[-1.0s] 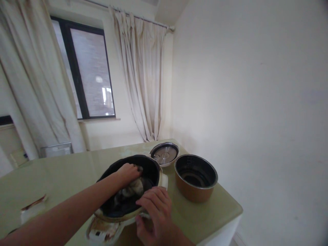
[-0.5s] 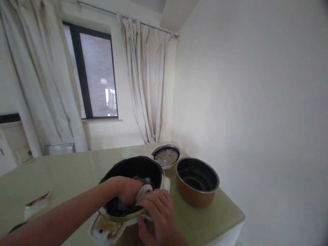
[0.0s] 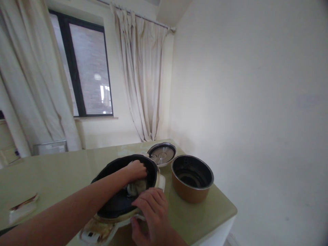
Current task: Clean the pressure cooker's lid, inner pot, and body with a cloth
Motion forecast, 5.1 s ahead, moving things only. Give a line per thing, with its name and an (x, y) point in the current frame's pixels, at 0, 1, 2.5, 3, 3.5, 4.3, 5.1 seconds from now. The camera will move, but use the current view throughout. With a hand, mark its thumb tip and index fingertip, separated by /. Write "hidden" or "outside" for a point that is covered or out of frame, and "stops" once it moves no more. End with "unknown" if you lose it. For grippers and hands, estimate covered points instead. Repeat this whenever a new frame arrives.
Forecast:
gray-brown patterned cloth: (139, 186) (143, 179) (126, 190) (135, 194) (132, 185) (131, 192) (126, 193)

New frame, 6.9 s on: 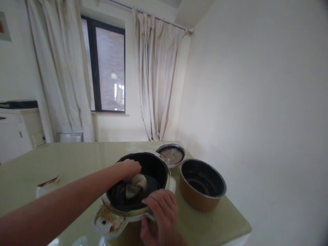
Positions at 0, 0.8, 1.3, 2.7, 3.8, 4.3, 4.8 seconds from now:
gray-brown patterned cloth: (134, 186) (131, 189) (157, 183) (150, 176) (153, 187) (142, 178) (141, 193)
left hand: (126, 180)/(134, 177) (117, 186)/(126, 186) (151, 188)/(152, 184) (144, 172)/(147, 169) (148, 187)/(153, 181) (137, 177)/(141, 173) (127, 199)/(133, 195)

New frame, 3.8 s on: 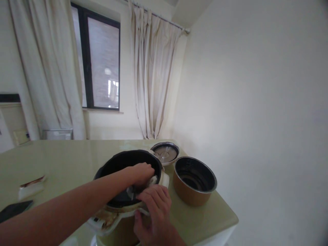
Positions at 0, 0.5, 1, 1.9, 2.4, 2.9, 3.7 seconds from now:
gray-brown patterned cloth: (147, 184) (136, 176) (135, 190) (128, 191) (145, 181) hidden hidden
left hand: (142, 184)/(147, 179) (131, 175)/(134, 170) (120, 197)/(126, 193) (115, 195)/(121, 192) (145, 181)/(148, 177) unknown

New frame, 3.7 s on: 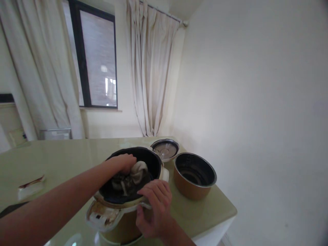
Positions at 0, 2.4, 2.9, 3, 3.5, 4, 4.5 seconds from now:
gray-brown patterned cloth: hidden (132, 180) (134, 176) (134, 167) (132, 159) (132, 160) (126, 161)

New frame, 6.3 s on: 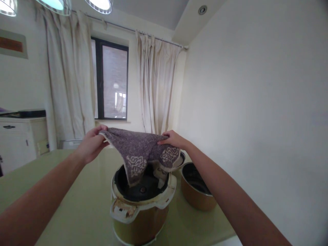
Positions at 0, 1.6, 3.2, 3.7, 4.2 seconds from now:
gray-brown patterned cloth: (142, 150) (141, 179) (153, 189) (148, 178) (143, 167)
left hand: (114, 136)/(107, 133) (131, 163)/(132, 159) (124, 169)/(129, 161) stops
right hand: (157, 144)/(160, 143) (145, 181)/(144, 170) (148, 198)/(146, 193) unknown

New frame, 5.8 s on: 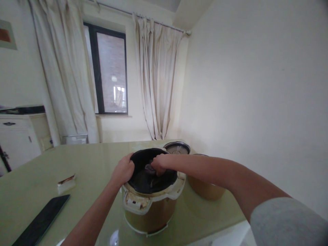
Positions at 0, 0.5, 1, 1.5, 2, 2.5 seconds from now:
gray-brown patterned cloth: hidden hidden (161, 166) (161, 166) (164, 169) (168, 172)

